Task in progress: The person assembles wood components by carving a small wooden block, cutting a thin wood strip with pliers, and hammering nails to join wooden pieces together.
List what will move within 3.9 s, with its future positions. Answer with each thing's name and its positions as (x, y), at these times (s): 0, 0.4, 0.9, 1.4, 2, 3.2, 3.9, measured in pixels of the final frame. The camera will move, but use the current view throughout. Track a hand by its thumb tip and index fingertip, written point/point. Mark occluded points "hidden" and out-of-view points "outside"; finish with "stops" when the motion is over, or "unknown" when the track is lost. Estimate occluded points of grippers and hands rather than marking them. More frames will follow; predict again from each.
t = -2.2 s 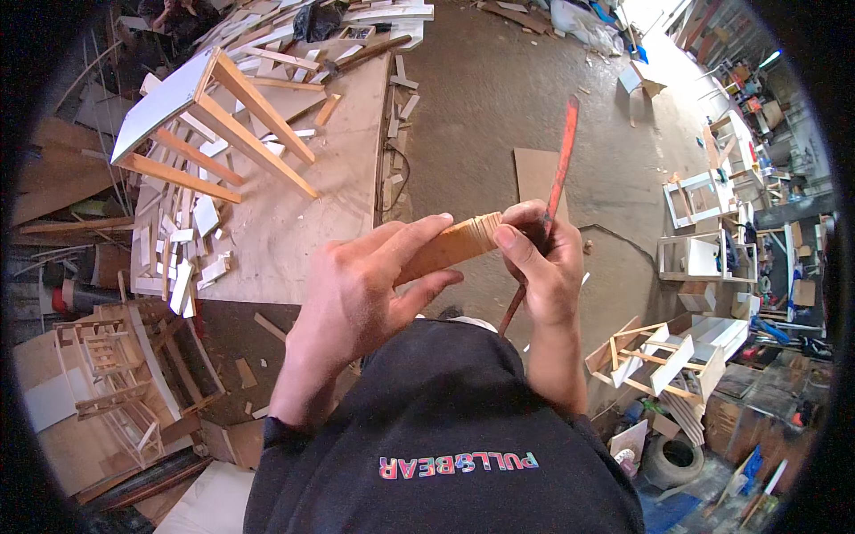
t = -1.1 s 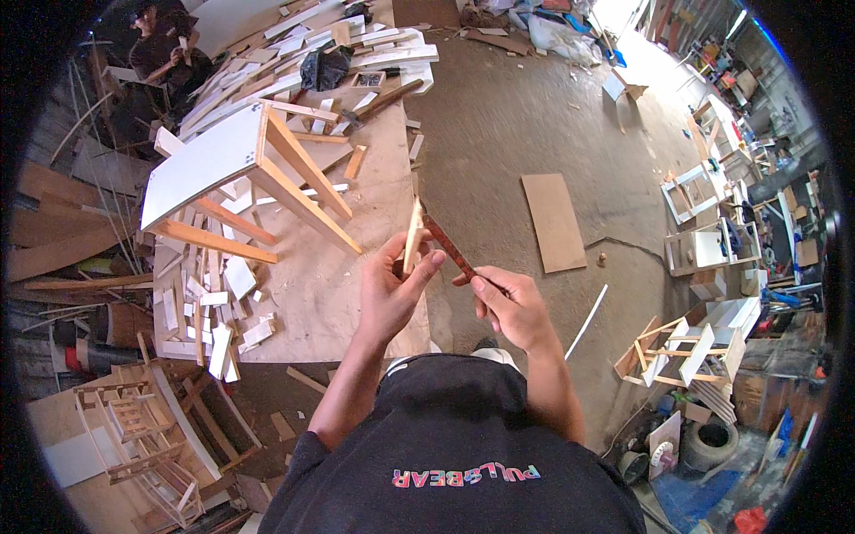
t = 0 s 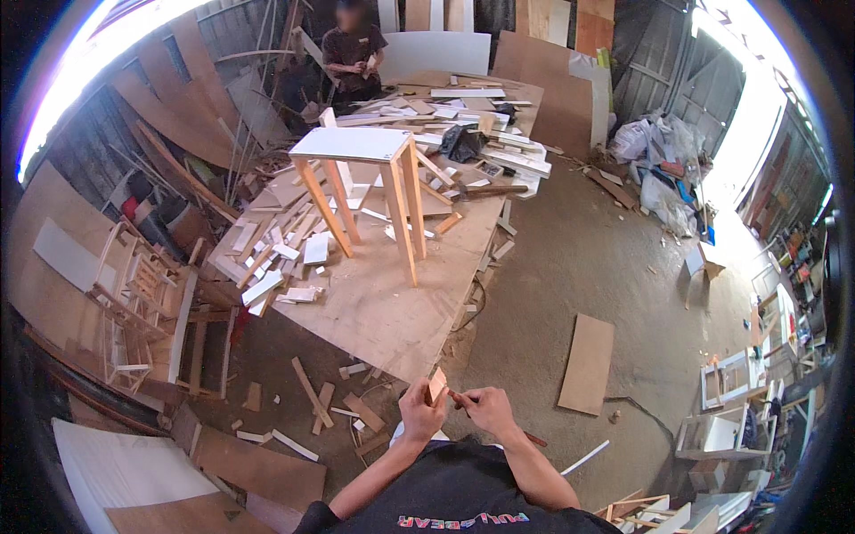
small notched wooden block: (436, 388) (411, 385) (408, 362) (419, 349) (430, 346) (437, 351) (440, 356)
red hacksaw blade: (484, 410) (459, 406) (438, 390) (455, 435) (451, 424) (443, 372) (445, 366)
left hand: (445, 387)/(433, 389) (431, 396)/(425, 395) (417, 374)/(407, 373) (422, 364)/(435, 346) (433, 355)/(440, 342) (450, 330)/(446, 304) (449, 337)/(446, 307)
right hand: (455, 396)/(459, 402) (441, 404)/(444, 405) (427, 386)/(429, 377) (453, 424)/(461, 421) (451, 414)/(466, 406) (445, 369)/(441, 376) (445, 365)/(442, 374)

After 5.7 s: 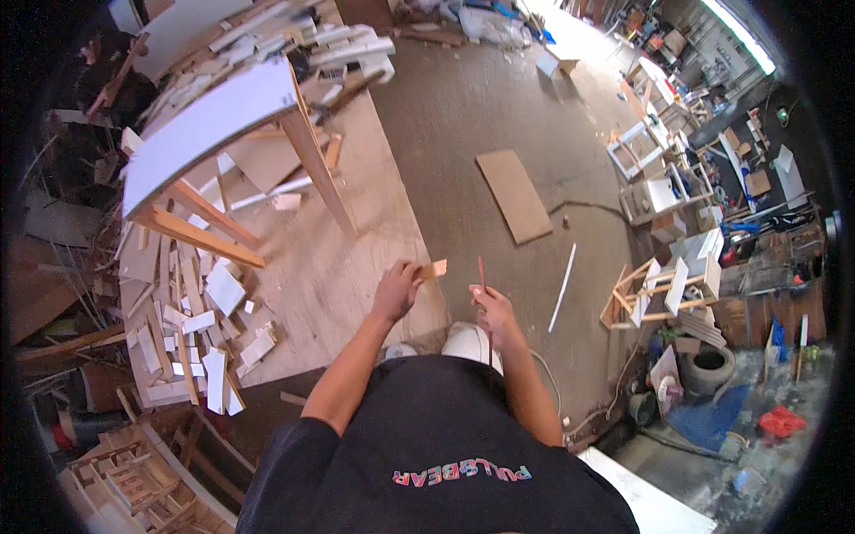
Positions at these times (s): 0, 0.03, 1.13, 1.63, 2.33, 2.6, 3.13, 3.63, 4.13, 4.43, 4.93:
small notched wooden block: (425, 271) (424, 270) (479, 355) (490, 365) (477, 359) (448, 344) (417, 265) (421, 264) (427, 265) stops
red hacksaw blade: (485, 304) (487, 297) (492, 354) (501, 359) (488, 356) (458, 317) (489, 315) (464, 294) (437, 285) (434, 280) (434, 287)
left hand: (421, 283)/(418, 268) (422, 281)/(418, 266) (478, 364)/(469, 357) (498, 377)/(483, 376) (476, 370)/(465, 365) (456, 350)/(444, 352) (414, 272)/(414, 258) (416, 244)/(405, 221) stops
right hand: (476, 289)/(471, 288) (477, 285)/(473, 282) (499, 352)/(500, 344) (506, 365)/(508, 357) (490, 361)/(476, 357) (463, 320)/(460, 305) (490, 296)/(477, 295) (464, 293)/(459, 298) (434, 282)/(438, 289) (433, 281)/(436, 282) (435, 289)/(436, 285)

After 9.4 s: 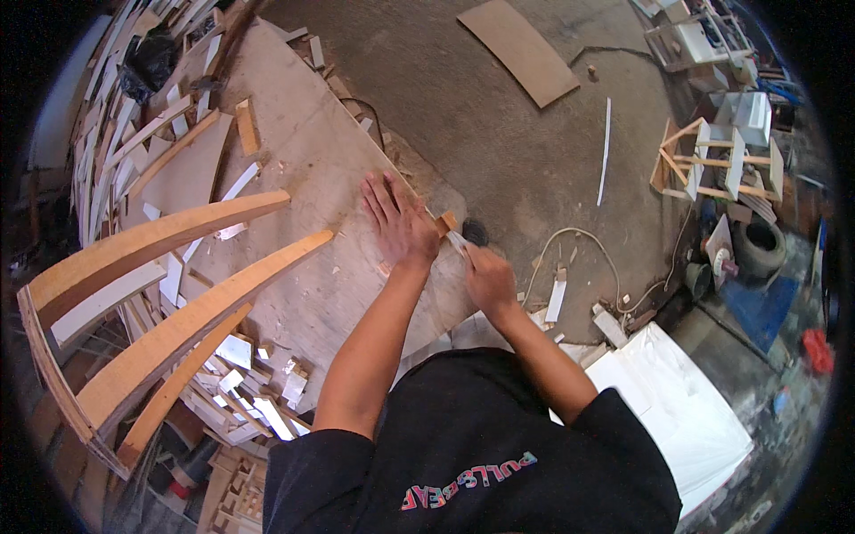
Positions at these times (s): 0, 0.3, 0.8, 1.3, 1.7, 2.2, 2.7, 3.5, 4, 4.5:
red hacksaw blade: (461, 248) (457, 243) (463, 247) (464, 245) (475, 260) (524, 281) (471, 236) (465, 234) (471, 240) (472, 253)
right hand: (464, 255)/(466, 254) (460, 251)/(462, 248) (463, 258)/(466, 255) (467, 251)/(469, 248) (476, 268)/(476, 265) (516, 269)/(508, 261) (472, 241)/(477, 246) (455, 221)/(471, 246) (457, 224)/(474, 254) (462, 229)/(473, 254)

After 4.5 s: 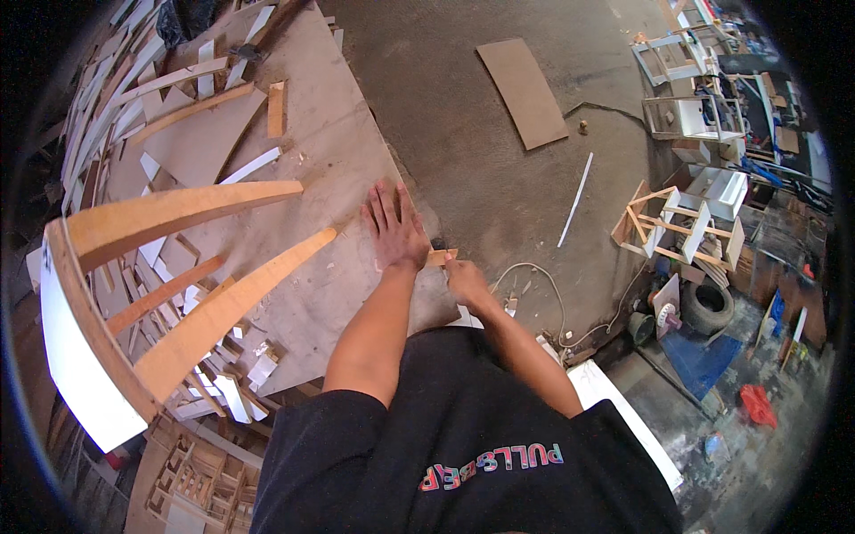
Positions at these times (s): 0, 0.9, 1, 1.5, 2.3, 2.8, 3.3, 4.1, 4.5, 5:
small notched wooden block: (434, 258) (451, 260) (456, 283) (465, 351) (481, 308) (425, 241) (435, 242) stops
red hacksaw blade: (450, 271) (523, 246) (518, 264) (510, 320) (523, 284) (502, 278) (453, 271) (450, 256) stops
left hand: (418, 215)/(401, 182) (431, 277)/(432, 255) (439, 301)/(441, 280) (464, 369)/(454, 342) (483, 327)/(471, 302) (428, 255)/(422, 232) (424, 220)/(410, 191) (436, 244)/(427, 233) (437, 250)/(426, 241) (436, 249)/(427, 242)
right hand: (447, 249)/(450, 272) (493, 250)/(486, 241) (486, 275)/(476, 267) (490, 329)/(487, 339) (528, 269)/(501, 289) (502, 269)/(489, 265) (458, 266)/(458, 259) (450, 259)/(451, 250) (448, 260)/(449, 248) (451, 268)/(452, 255)

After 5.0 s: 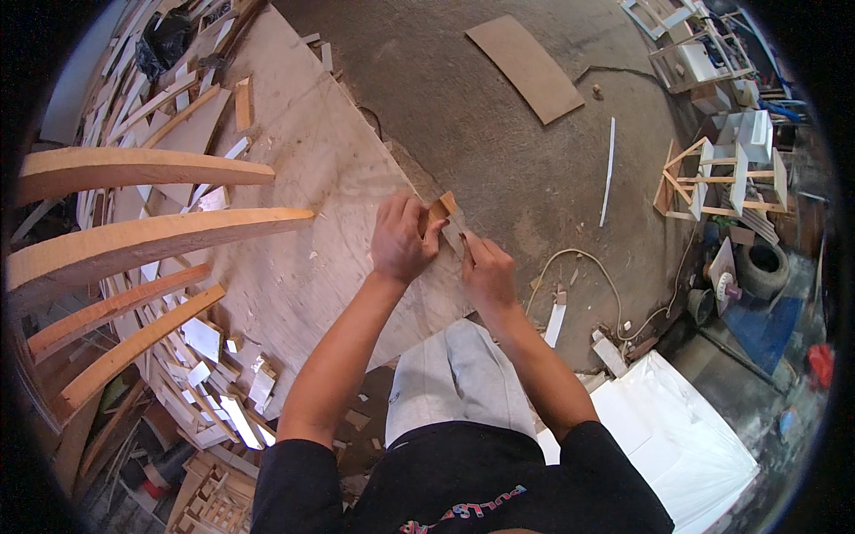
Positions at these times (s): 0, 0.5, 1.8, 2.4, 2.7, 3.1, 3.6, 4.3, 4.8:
small notched wooden block: (434, 212) (434, 213) (435, 213) (434, 208) (431, 203) (421, 201) (485, 236) (631, 207) (561, 241)
red hacksaw blade: (464, 234) (464, 232) (454, 223) (475, 241) (471, 244) (547, 336) (656, 234) (703, 74) (639, 126)
left hand: (439, 223)/(424, 214) (438, 222)/(424, 216) (438, 221)/(424, 214) (437, 218)/(423, 208) (434, 213)/(419, 204) (428, 205)/(412, 194) (463, 258)/(471, 245) (646, 304)/(598, 299) (559, 300)/(507, 277)
right hand: (464, 246)/(463, 229) (464, 249)/(463, 235) (459, 244)/(458, 231) (478, 258)/(478, 248) (475, 260)/(475, 252) (545, 337)/(541, 331) (632, 239)/(617, 218) (685, 46)/(623, 75) (613, 152)/(563, 158)

